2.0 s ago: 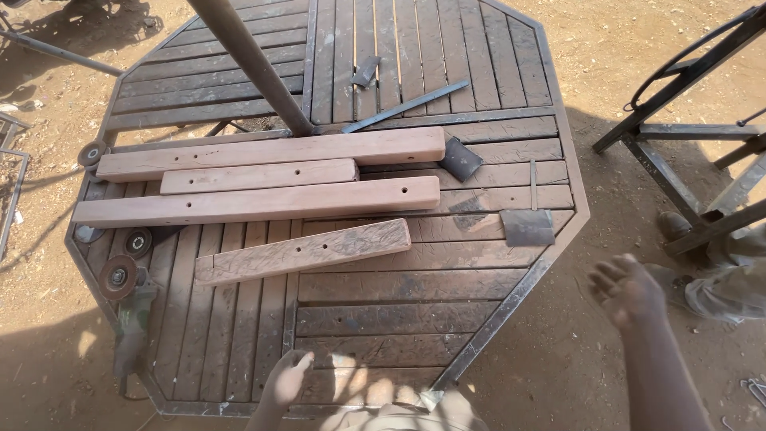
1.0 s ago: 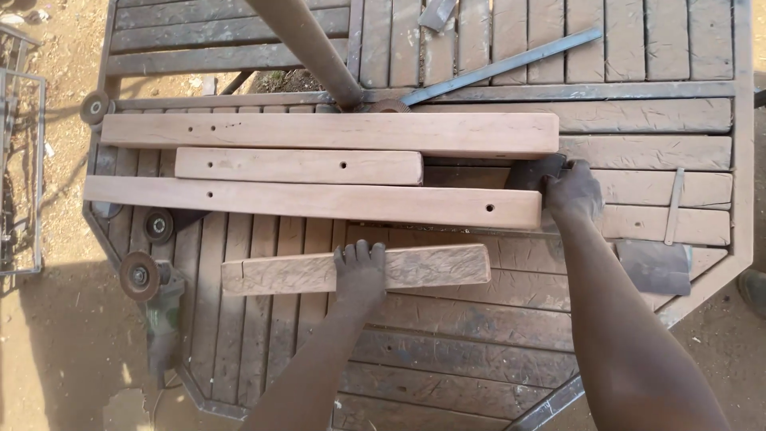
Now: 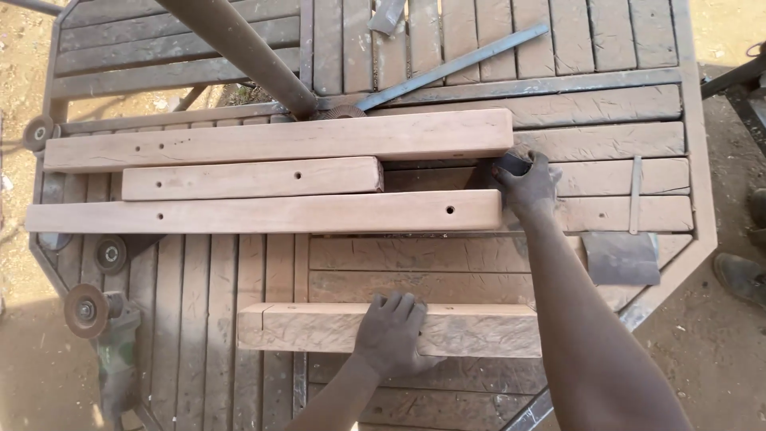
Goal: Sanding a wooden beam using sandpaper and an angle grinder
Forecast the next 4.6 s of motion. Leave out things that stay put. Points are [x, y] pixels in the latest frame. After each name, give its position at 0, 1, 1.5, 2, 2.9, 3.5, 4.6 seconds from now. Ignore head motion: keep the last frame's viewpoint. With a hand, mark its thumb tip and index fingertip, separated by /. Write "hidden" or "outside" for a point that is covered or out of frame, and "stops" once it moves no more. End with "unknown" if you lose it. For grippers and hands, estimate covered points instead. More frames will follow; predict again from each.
short wooden beam with rough grain and drilled holes: [390, 330] [394, 336] [408, 422] outside outside outside outside
dark folded sandpaper sheet: [507, 169] outside outside outside outside outside outside
left hand: [440, 359]/[419, 309] [432, 364]/[427, 316] outside outside outside outside outside
right hand: [493, 170]/[529, 159] outside outside outside outside outside outside

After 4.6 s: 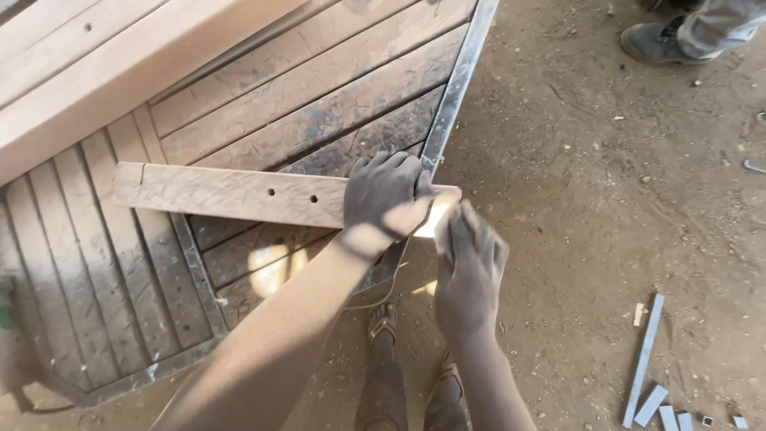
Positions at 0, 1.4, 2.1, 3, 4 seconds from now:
short wooden beam with rough grain and drilled holes: [292, 200] [286, 203] [301, 201] [303, 205] [276, 256]
dark folded sandpaper sheet: [446, 230] [446, 211] [469, 242] [474, 223] [466, 270]
left hand: [428, 175]/[412, 182] [424, 177]/[414, 182] [425, 178]/[411, 182] [433, 180]/[420, 188] [382, 289]/[384, 279]
right hand: [447, 247]/[452, 211] [453, 232]/[456, 192] [463, 257]/[464, 229] [472, 235]/[465, 217] [454, 278]/[459, 248]

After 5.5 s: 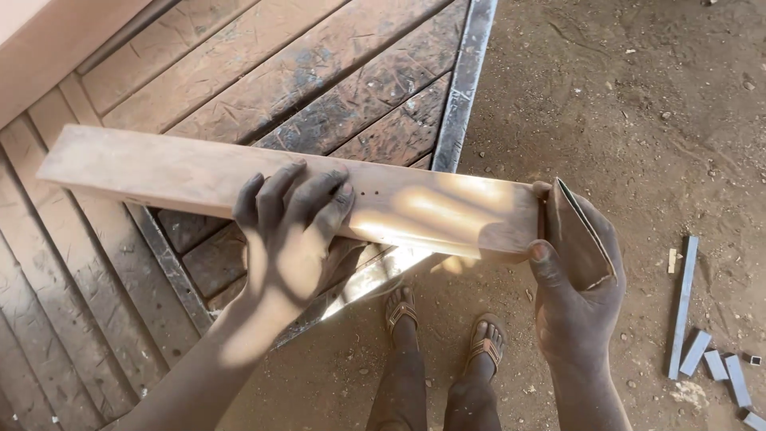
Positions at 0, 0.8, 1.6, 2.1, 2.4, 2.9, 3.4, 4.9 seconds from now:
short wooden beam with rough grain and drilled holes: [299, 192] [301, 214] [309, 200] [303, 193] [310, 192] [309, 204] [295, 199] [370, 231]
dark folded sandpaper sheet: [577, 236] [522, 295] [531, 306] [532, 244] [537, 249] [550, 275] [537, 286] [591, 255]
left hand: [348, 222]/[348, 195] [511, 230]/[485, 236] [518, 222]/[503, 236] [511, 206]/[508, 225] [504, 199]/[512, 219] [461, 196]/[488, 219] [418, 161]/[443, 194] [469, 253]/[478, 248]
right hand: [534, 251]/[564, 192] [523, 305]/[538, 257] [524, 314]/[532, 266] [530, 280]/[537, 235] [530, 282]/[538, 239] [541, 284]/[544, 239] [548, 295]/[551, 242] [576, 275]/[543, 266]

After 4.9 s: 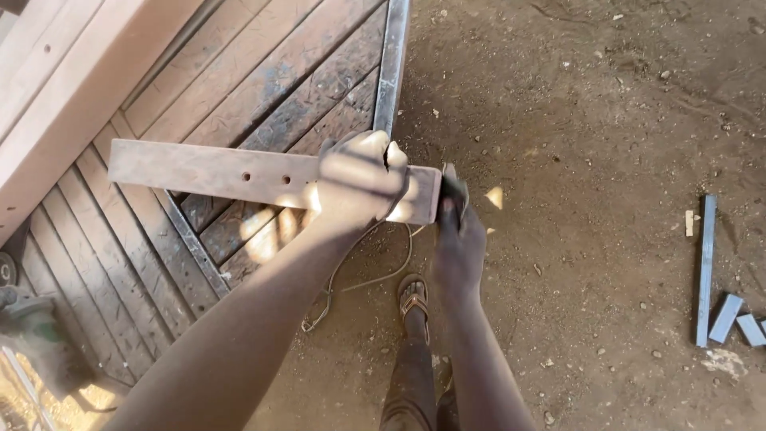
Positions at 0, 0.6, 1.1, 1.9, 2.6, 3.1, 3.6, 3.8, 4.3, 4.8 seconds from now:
short wooden beam with rough grain and drilled holes: [272, 178] [279, 182] [270, 189] [254, 188] [245, 196] [241, 195] [259, 174] [263, 175] [274, 172] [294, 166]
dark folded sandpaper sheet: [452, 189] [453, 200] [453, 213] [440, 218] [442, 233] [447, 233] [446, 202] [437, 210] [439, 211] [455, 187]
left hand: [349, 192]/[359, 189] [423, 204]/[401, 201] [412, 202]/[396, 194] [366, 182]/[383, 177] [351, 221]/[349, 169] [345, 221]/[348, 175] [342, 229]/[357, 188] [348, 225]/[364, 185] [346, 220]/[367, 188] [352, 208]/[377, 183]
right hand: [438, 204]/[423, 203] [444, 218]/[435, 199] [440, 225]/[434, 208] [431, 232]/[414, 228] [436, 243]/[435, 218] [438, 237]/[430, 233] [437, 216]/[436, 192] [444, 213]/[443, 184] [446, 214]/[442, 186] [449, 207]/[443, 183]

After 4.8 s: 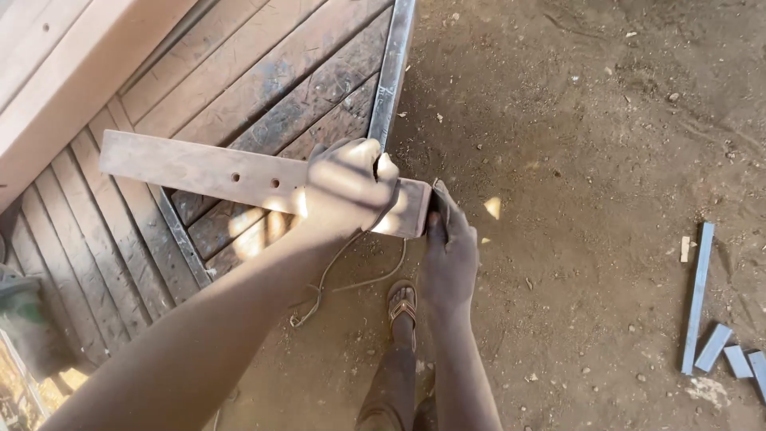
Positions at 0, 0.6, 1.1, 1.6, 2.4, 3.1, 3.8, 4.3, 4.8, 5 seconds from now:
short wooden beam with rough grain and drilled holes: [262, 181] [267, 195] [270, 190] [236, 183] [254, 192] [268, 193] [271, 196] [249, 137] [239, 132] [236, 120]
dark folded sandpaper sheet: [437, 206] [432, 229] [434, 216] [426, 207] [422, 253] [445, 273] [440, 293] [457, 253] [417, 159] [414, 189]
left hand: [321, 228]/[349, 202] [327, 225]/[359, 209] [327, 223]/[364, 214] [308, 219]/[349, 214] [390, 215]/[383, 198] [414, 190]/[399, 190] [424, 251]/[412, 187] [391, 118]/[373, 141] [377, 106]/[369, 129] [375, 101]/[367, 123]
right hand: [429, 226]/[425, 200] [430, 240]/[433, 208] [431, 228]/[432, 194] [429, 221]/[429, 186] [418, 257]/[429, 224] [464, 268]/[462, 267] [442, 273]/[459, 266] [442, 256]/[463, 232] [417, 178]/[420, 154] [413, 196]/[411, 169]

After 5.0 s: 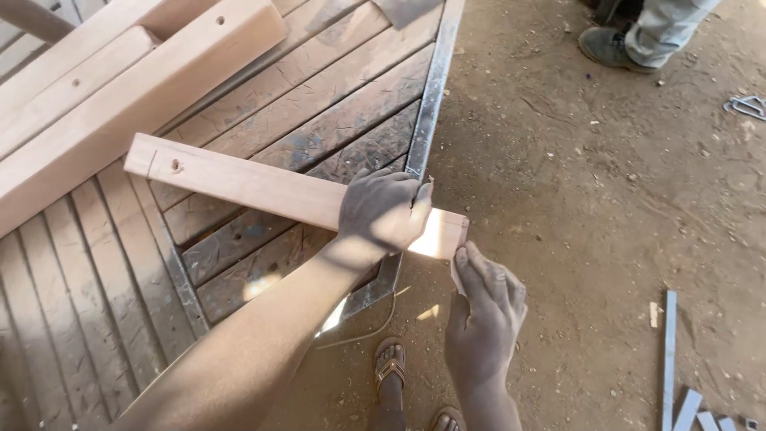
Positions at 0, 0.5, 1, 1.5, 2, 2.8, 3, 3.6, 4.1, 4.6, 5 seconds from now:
dark folded sandpaper sheet: [460, 271] [455, 272] [457, 235] [460, 251] [453, 282] [470, 240] [463, 253] [511, 256] [475, 242] [483, 221] [485, 235]
right hand: [458, 277]/[457, 251] [463, 276]/[455, 250] [462, 252]/[457, 226] [455, 255]/[460, 229] [453, 276]/[457, 246] [461, 250]/[461, 225] [458, 254]/[456, 232] [517, 236]/[515, 235] [463, 250]/[482, 242] [473, 234]/[477, 245] [469, 231]/[472, 235]

